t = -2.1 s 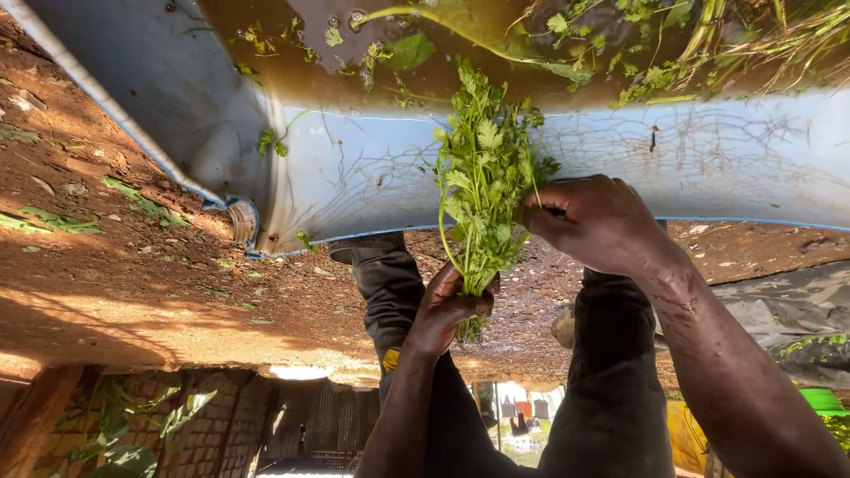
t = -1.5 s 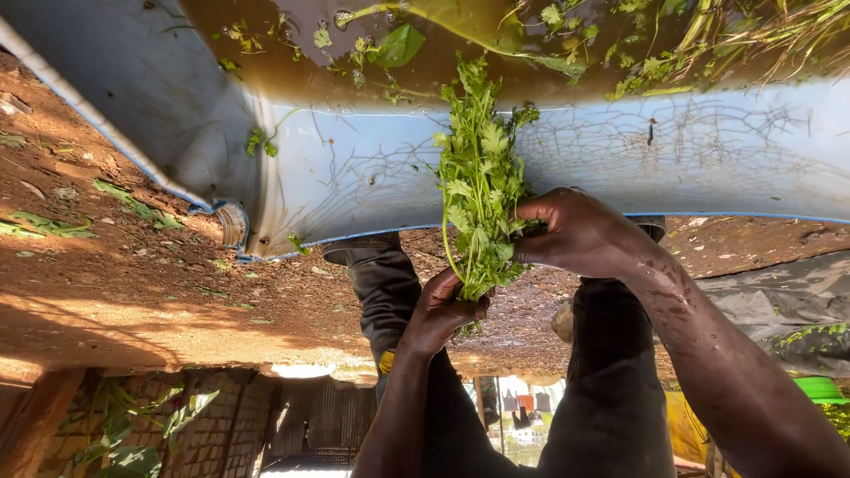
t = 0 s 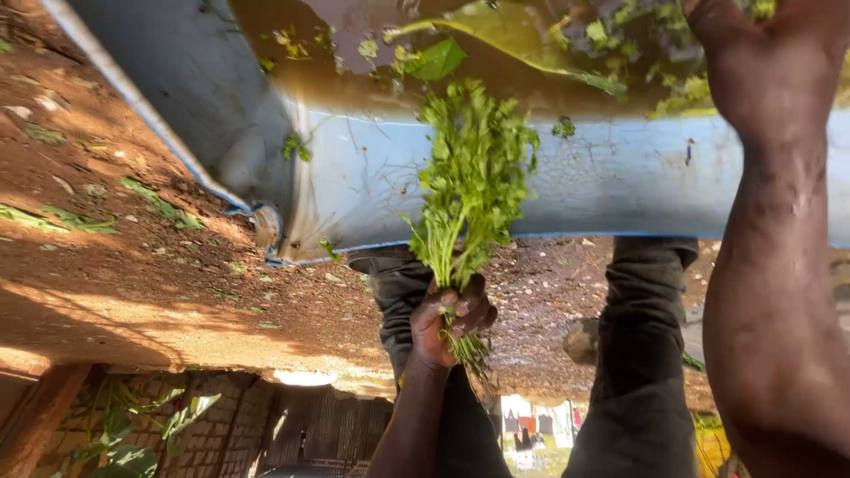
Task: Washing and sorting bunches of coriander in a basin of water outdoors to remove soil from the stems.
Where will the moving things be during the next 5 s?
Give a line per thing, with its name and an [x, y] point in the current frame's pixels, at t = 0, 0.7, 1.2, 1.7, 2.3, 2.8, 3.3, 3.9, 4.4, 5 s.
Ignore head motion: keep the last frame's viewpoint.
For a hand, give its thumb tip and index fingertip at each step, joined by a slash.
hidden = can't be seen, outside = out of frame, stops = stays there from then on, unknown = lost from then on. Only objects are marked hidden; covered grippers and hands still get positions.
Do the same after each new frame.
leafy coriander bunch: [469, 199] [495, 215] [492, 210] [492, 204] [479, 205] [476, 203] [478, 201] [476, 200] [485, 201] [490, 227]
left hand: [458, 290]/[466, 252] [499, 313]/[498, 287] [506, 308]/[505, 291] [503, 301]/[500, 284] [466, 287]/[486, 255] [476, 294]/[488, 260] [481, 295]/[484, 268] [468, 294]/[468, 283] [465, 299]/[463, 279] [443, 321]/[458, 311]

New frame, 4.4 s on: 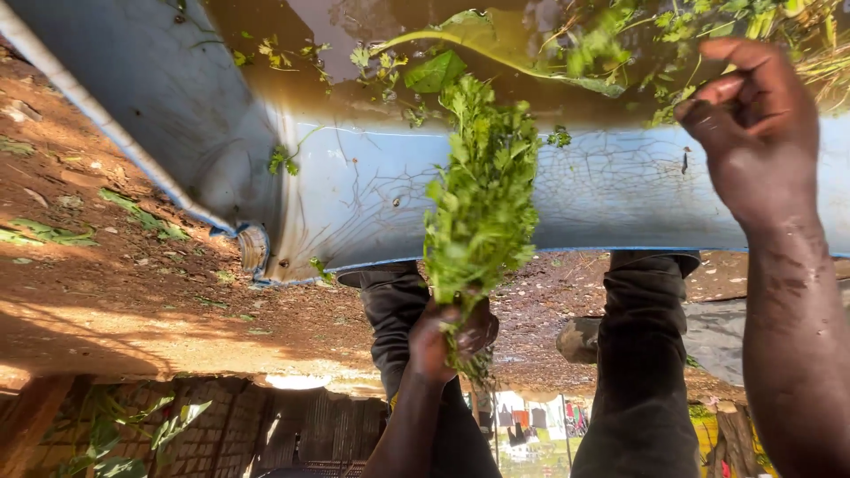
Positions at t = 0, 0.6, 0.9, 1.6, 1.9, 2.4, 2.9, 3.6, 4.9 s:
leafy coriander bunch: [481, 215] [487, 245] [486, 255] [481, 243] [480, 232] [503, 209] [493, 210] [483, 206] [479, 212]
left hand: [463, 315]/[460, 294] [442, 342]/[458, 332] [442, 340]/[458, 333] [437, 354]/[447, 346] [432, 318]/[453, 329] [475, 302]/[504, 291] [463, 299]/[488, 283] [456, 297]/[482, 285] [433, 313]/[444, 316]
right hand: [690, 104]/[694, 61] [568, 162]/[568, 157] [563, 192]/[523, 155] [610, 193]/[578, 194] [615, 218]/[595, 193] [620, 154]/[620, 155] [664, 68]/[674, 71] [537, 185]/[539, 178] [574, 72]/[570, 71]

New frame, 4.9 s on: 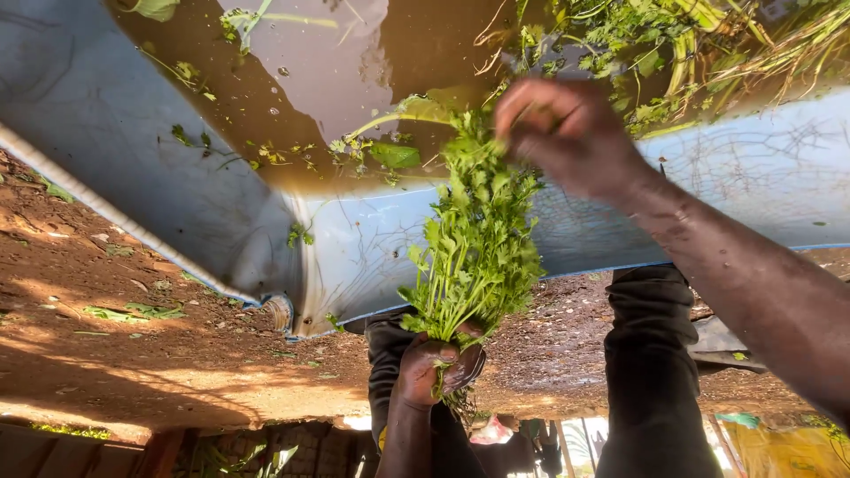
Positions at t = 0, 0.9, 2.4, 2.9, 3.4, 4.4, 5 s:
leafy coriander bunch: [475, 252] [459, 275] [451, 269] [433, 262] [444, 258] hidden [380, 41]
left hand: [446, 352]/[456, 354] [423, 387]/[440, 378] [428, 370]/[427, 377] [414, 360]/[431, 352] [416, 360]/[423, 347] unknown
right hand: [505, 133]/[500, 134] [525, 138]/[500, 123] [545, 158]/[539, 146] [550, 232]/[521, 195] [580, 182]/[560, 188] outside [492, 80]/[498, 63]

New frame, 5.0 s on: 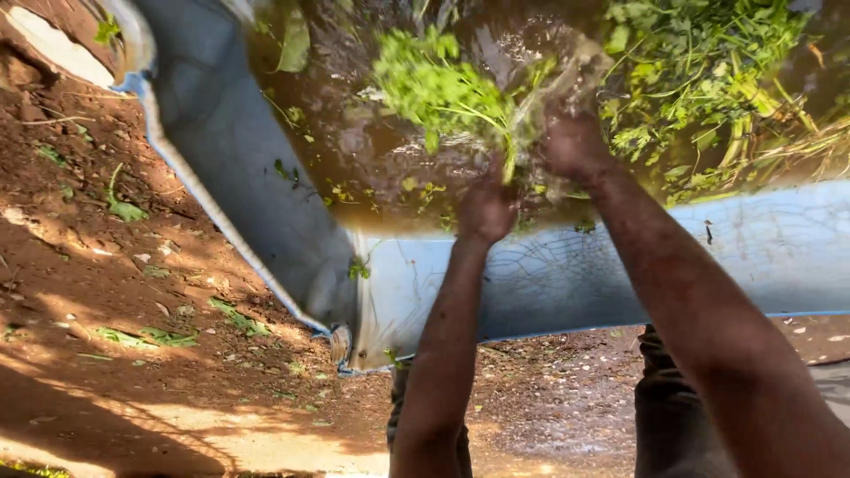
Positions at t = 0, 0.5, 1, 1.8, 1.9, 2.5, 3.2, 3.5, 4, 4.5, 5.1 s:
leafy coriander bunch: [458, 100] [476, 160] [673, 332] hidden hidden hidden hidden hidden hidden hidden hidden
coriander bunch with long pale roots: hidden hidden [767, 62] [767, 62] [767, 62] [767, 62] [767, 62] [767, 62] [621, 171] [611, 206] [549, 177]
slim tied coriander bunch: hidden hidden hidden hidden hidden hidden hidden hidden [658, 180] [718, 204] outside
left hand: [516, 184]/[494, 146] [497, 242]/[467, 205] outside/[651, 387] outside outside [614, 192]/[597, 155] [525, 195]/[495, 185] [479, 239]/[436, 206] [619, 260]/[614, 239] [607, 287]/[577, 238] [569, 280]/[523, 224]
right hand: [549, 142]/[556, 127] [583, 200]/[586, 175] [668, 371]/[634, 375] unknown

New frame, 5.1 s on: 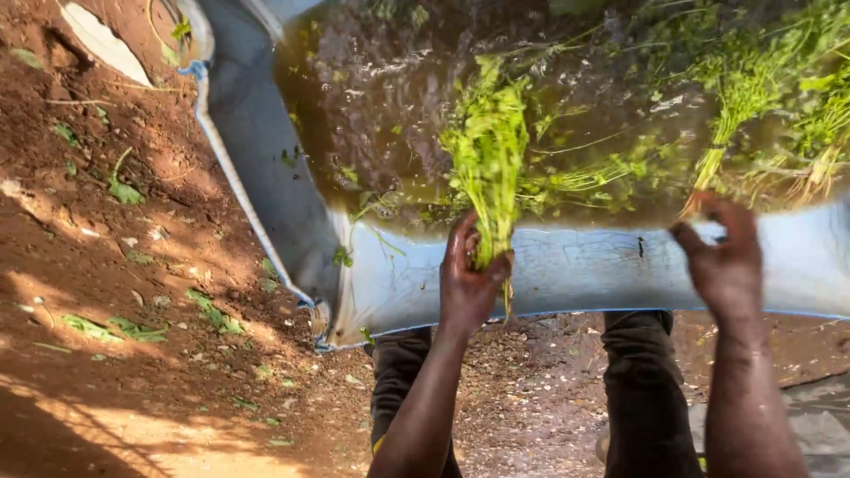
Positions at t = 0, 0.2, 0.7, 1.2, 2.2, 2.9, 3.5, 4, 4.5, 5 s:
coriander bunch with long pale roots: [489, 166] [507, 167] [520, 293] [635, 362] hidden hidden hidden hidden hidden hidden
left hand: [507, 256]/[474, 212] [519, 288]/[479, 236] [478, 391]/[479, 355] [492, 451]/[497, 425] outside outside unknown
right hand: [675, 225]/[695, 199] [600, 244]/[607, 220] [568, 288]/[561, 274] [552, 347]/[552, 329] outside unknown

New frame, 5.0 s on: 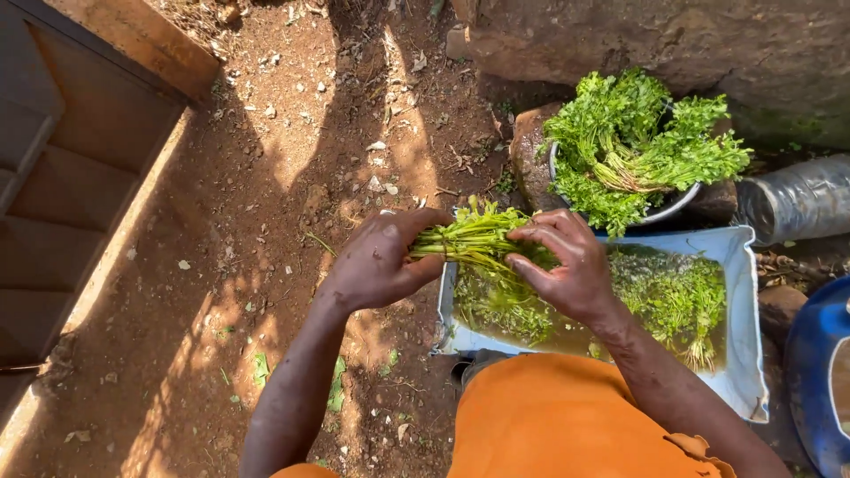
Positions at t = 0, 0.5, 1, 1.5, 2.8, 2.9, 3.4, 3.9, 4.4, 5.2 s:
coriander bunch with long pale roots: [478, 242] [521, 257] [520, 261] [503, 268] [513, 244] [507, 245] [506, 262] [499, 261] [490, 258] [496, 250]
left hand: [436, 256]/[453, 217] [465, 250]/[486, 215] [503, 228]/[499, 204] [505, 237]/[495, 216] [472, 219]/[467, 213] [473, 216]/[461, 223] [475, 268]/[479, 269] [465, 283]/[468, 282] [468, 287]/[467, 278] [482, 288]/[478, 274]
right hand: [516, 257]/[516, 241] [549, 227]/[546, 226] [572, 206]/[562, 197] [517, 232]/[518, 228] [581, 181]/[575, 181] [580, 192]/[575, 190] [518, 273]/[516, 265] [515, 286]/[511, 269] [576, 266]/[567, 256] [518, 264]/[524, 262]

